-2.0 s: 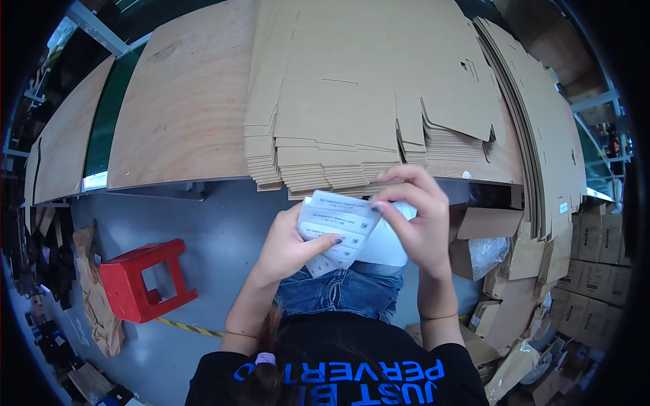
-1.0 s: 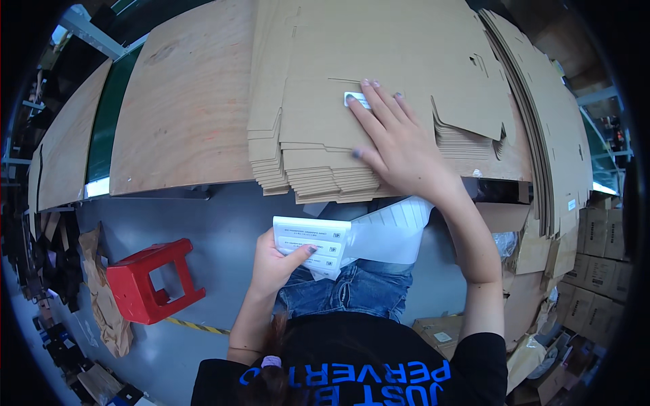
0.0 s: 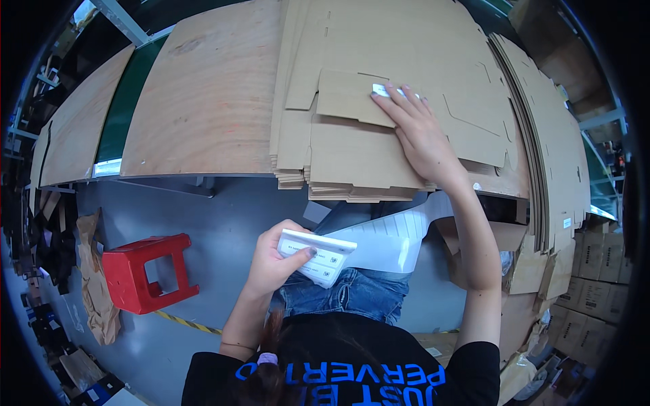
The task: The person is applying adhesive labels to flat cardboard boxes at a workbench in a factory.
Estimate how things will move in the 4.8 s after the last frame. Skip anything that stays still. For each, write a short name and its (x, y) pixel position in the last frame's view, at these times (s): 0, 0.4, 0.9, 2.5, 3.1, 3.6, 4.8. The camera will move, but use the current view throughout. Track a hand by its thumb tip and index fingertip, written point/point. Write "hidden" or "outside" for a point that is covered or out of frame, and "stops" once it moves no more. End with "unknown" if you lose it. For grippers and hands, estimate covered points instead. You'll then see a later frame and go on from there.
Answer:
flat cardboard box blank: (401, 59) (399, 63) (399, 63) (386, 88) (392, 50) (402, 48) (402, 67)
flat cardboard box blank: (361, 152) (361, 152) (361, 152) (355, 178) (347, 104) (348, 124) hidden
white printed adhesive label: (394, 93) (398, 88) (398, 88) (402, 134) (401, 86) (405, 92) (403, 92)
white printed adhesive label: (318, 244) (329, 222) (387, 162) hidden hidden hidden hidden
white printed adhesive label: hidden hidden hidden hidden hidden (323, 251) (385, 155)
left hand: (312, 252)/(310, 233) (322, 235)/(318, 222) (329, 255)/(324, 242) (316, 252)/(310, 241) (310, 256)/(303, 244) (317, 259)/(313, 247) (322, 258)/(319, 239)
right hand: (397, 121)/(381, 98) (358, 231)/(342, 199) (410, 167)/(405, 162) (395, 164)/(386, 139) (383, 112)/(377, 95) (385, 130)/(385, 115) (405, 158)/(404, 153)

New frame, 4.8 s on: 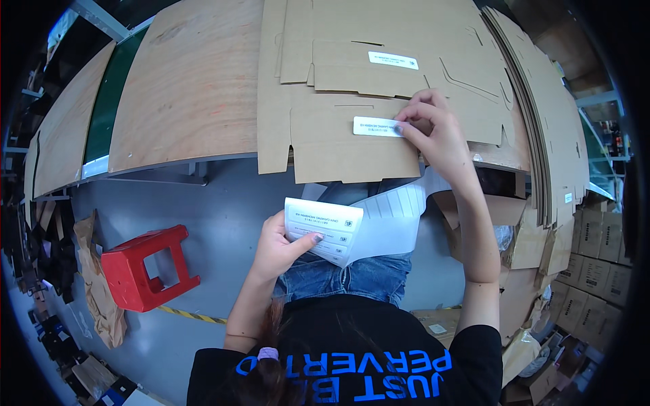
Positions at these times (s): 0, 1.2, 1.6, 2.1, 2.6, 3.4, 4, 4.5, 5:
white label backing strip: (335, 231) (346, 221) (349, 227) (345, 236) (344, 242) (349, 236) (343, 236) (335, 238) (311, 254)
flat cardboard box blank: (391, 36) (383, 15) (375, 64) (394, 23) (392, 28) (389, 42) (389, 42) (387, 38) (370, 49)
flat cardboard box blank: (350, 140) (349, 132) (339, 168) (340, 87) hidden hidden hidden hidden hidden
flat cardboard box blank: hidden hidden hidden (337, 154) (337, 154) (337, 154) (337, 154) (337, 154) (329, 173)
white printed adhesive label: (393, 61) (390, 46) (400, 120) (388, 60) (387, 71) (391, 73) (391, 73) (389, 72) (394, 110)
white printed adhesive label: (323, 218) (332, 207) (333, 212) (334, 217) (334, 224) (379, 135) (372, 141) (364, 140) hidden
left hand: (319, 238)/(314, 219) (325, 231)/(330, 175) (324, 236)/(337, 178) (321, 238)/(321, 201) (322, 239)/(325, 226) (341, 241)/(334, 220) (331, 241)/(324, 221) (320, 240)/(315, 219) (267, 258)/(263, 224)
right hand: (400, 128)/(397, 123) (373, 71)/(372, 57) (387, 149)/(382, 137) (383, 87)/(364, 61) (365, 118)/(361, 101) (405, 136)/(402, 140) (395, 136)/(394, 134) (371, 115)/(373, 105) (377, 147)/(380, 124)

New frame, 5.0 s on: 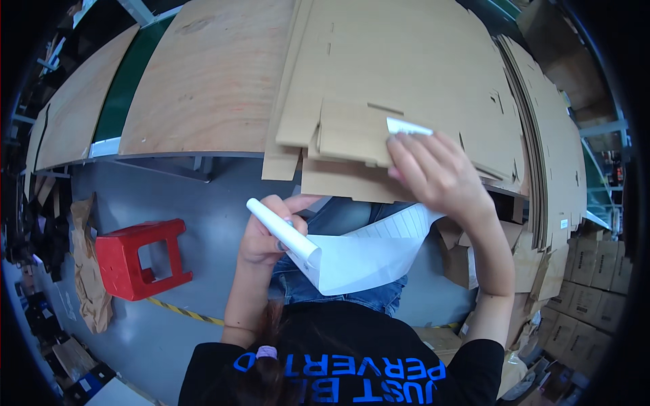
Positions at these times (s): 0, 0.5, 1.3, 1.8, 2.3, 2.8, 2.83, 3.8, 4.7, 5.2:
white label backing strip: (320, 256) (319, 252) (339, 242) (346, 244) (345, 244) (327, 245) (327, 245) (332, 237) (346, 247) (360, 234)
flat cardboard box blank: (396, 69) (411, 23) (416, 58) (416, 58) (416, 58) (416, 58) (416, 58) (413, 39) (421, 50) (420, 61)
flat cardboard box blank: (350, 179) (359, 77) hidden hidden hidden hidden hidden hidden hidden hidden
flat cardboard box blank: hidden (361, 166) (361, 166) (361, 166) (361, 166) (361, 166) (361, 166) (366, 102) hidden hidden
white printed adhesive label: (409, 128) (404, 55) (407, 89) (407, 89) (407, 89) (407, 89) (407, 89) (412, 72) (405, 87) (410, 91)
white printed adhesive label: hidden hidden (337, 219) (395, 145) (382, 150) (379, 152) (378, 152) hidden hidden hidden
white printed adhesive label: hidden hidden hidden hidden hidden (308, 229) (308, 227) (314, 219) (340, 231) (362, 206)
left hand: (276, 256)/(277, 222) (288, 252)/(291, 225) (333, 236)/(329, 222) (333, 252)/(329, 235) (330, 250)/(326, 234) (310, 244)/(311, 220) (309, 243)/(311, 218) (311, 234)/(313, 211) (335, 235)/(329, 237) (353, 240)/(349, 223)
right hand: (391, 160)/(395, 139) (413, 93)/(393, 64) (365, 240)/(357, 225) (421, 146)/(419, 147) (397, 164)/(396, 153) (375, 127)/(355, 117) (375, 128)/(354, 120) (414, 107)/(402, 77) (388, 126)/(387, 103) (399, 202)/(397, 198)

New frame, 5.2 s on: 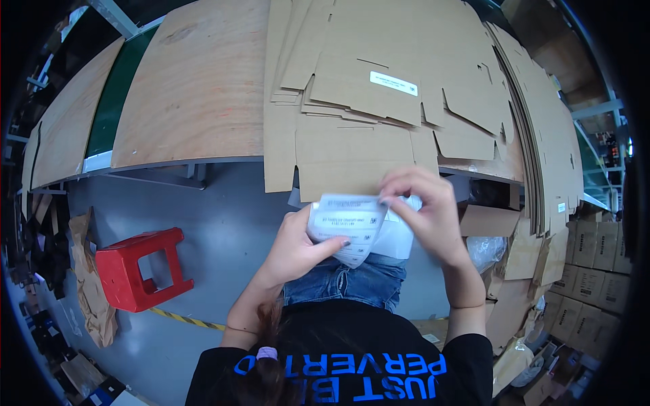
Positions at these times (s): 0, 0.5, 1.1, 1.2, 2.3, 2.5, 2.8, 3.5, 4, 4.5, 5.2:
white label backing strip: (351, 231) (338, 243) (326, 249) (325, 250) (368, 269) (368, 267) (353, 254) (364, 233) (492, 252) (394, 247) (361, 253)
flat cardboard box blank: (401, 51) (401, 51) (401, 47) (402, 47) (417, 54) (423, 67) (430, 67) (478, 92) (567, 136) (550, 120) (545, 118)
flat cardboard box blank: (350, 158) (350, 158) (349, 161) (348, 162) (355, 197) hidden hidden hidden hidden hidden hidden
white printed adhesive label: (393, 83) (393, 83) (386, 80) (393, 84) (456, 134) (472, 168) (463, 176) (503, 196) (567, 254) (570, 202) (566, 209)
white printed adhesive label: (351, 203) (379, 146) (376, 146) (379, 145) hidden hidden hidden hidden hidden hidden hidden
left hand: (345, 238)/(340, 221) (324, 249)/(319, 230) (316, 252)/(313, 228) (314, 255)/(309, 228) (352, 274)/(360, 260) (349, 283)/(359, 276) (333, 257)/(343, 243) (354, 226)/(363, 192) (490, 246)/(495, 228) (365, 239)/(380, 225) (313, 229)/(312, 220)
right hand: (389, 197)/(386, 193) (405, 147)/(403, 147) (374, 122)/(370, 98) (373, 114)/(363, 90) (434, 186)/(428, 159) (450, 211)/(452, 193) (442, 242)/(456, 222) (460, 235)/(474, 217) (532, 279)/(539, 265) (569, 217)/(569, 210) (543, 194)/(553, 184)

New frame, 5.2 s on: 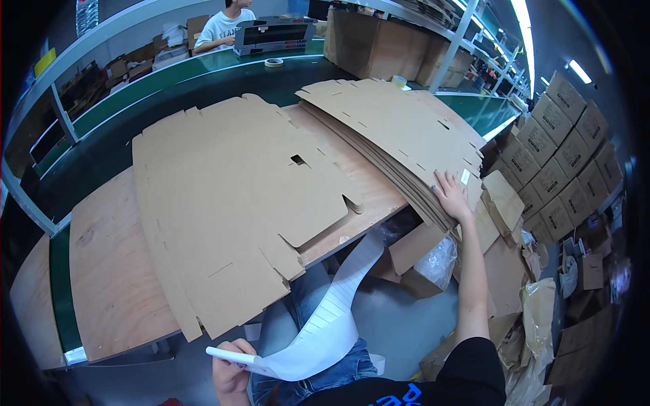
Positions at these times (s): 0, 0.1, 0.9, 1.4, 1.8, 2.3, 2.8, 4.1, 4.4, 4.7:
white label backing strip: (289, 360) (289, 360) (308, 365) (278, 372) (243, 362) (299, 317) (262, 352) (269, 354) (276, 350) (274, 350)
white printed adhesive label: hidden hidden hidden hidden hidden hidden (243, 349) (254, 349) (257, 340) (261, 318)
left hand: (243, 363)/(239, 356) (244, 366)/(240, 358) outside outside outside (251, 358)/(245, 348) (249, 351)/(250, 346) (269, 363)/(263, 339) stops
right hand: (436, 187)/(440, 170) (434, 185)/(437, 171) (354, 315)/(329, 298) (302, 348)/(276, 330) (263, 360)/(241, 340) (266, 354)/(248, 342) (274, 336)/(257, 329) (281, 332)/(276, 329) (286, 325)/(280, 323) (279, 322)/(274, 320)

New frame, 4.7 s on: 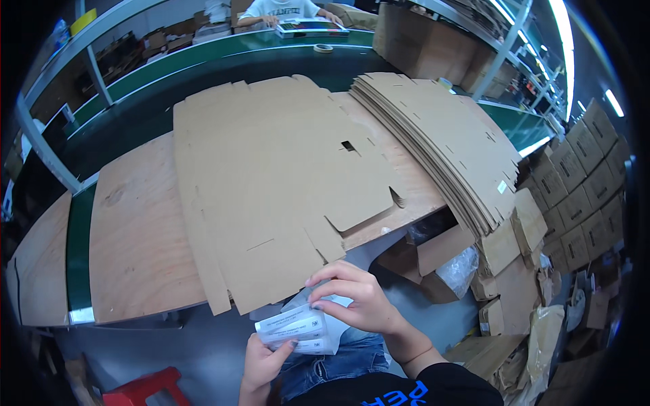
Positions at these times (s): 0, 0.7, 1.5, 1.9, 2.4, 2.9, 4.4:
white label backing strip: (301, 333) (297, 348) (294, 350) (293, 344) (293, 341) (291, 341) (287, 334)
white printed adhesive label: (300, 298) (305, 259) (290, 247) (289, 245) (277, 258) (283, 253) (278, 240)
left hand: (292, 344)/(291, 325) (277, 358)/(276, 343) (280, 362)/(280, 349) (278, 355)/(278, 342) (279, 350)/(280, 337) (276, 351)/(274, 335) (268, 344)/(265, 324)
right hand: (316, 305)/(312, 302) (334, 248)/(328, 249) (306, 232)/(307, 235) (307, 236)/(306, 236) (297, 280)/(272, 253) (301, 275)/(280, 256) (289, 273)/(263, 256)

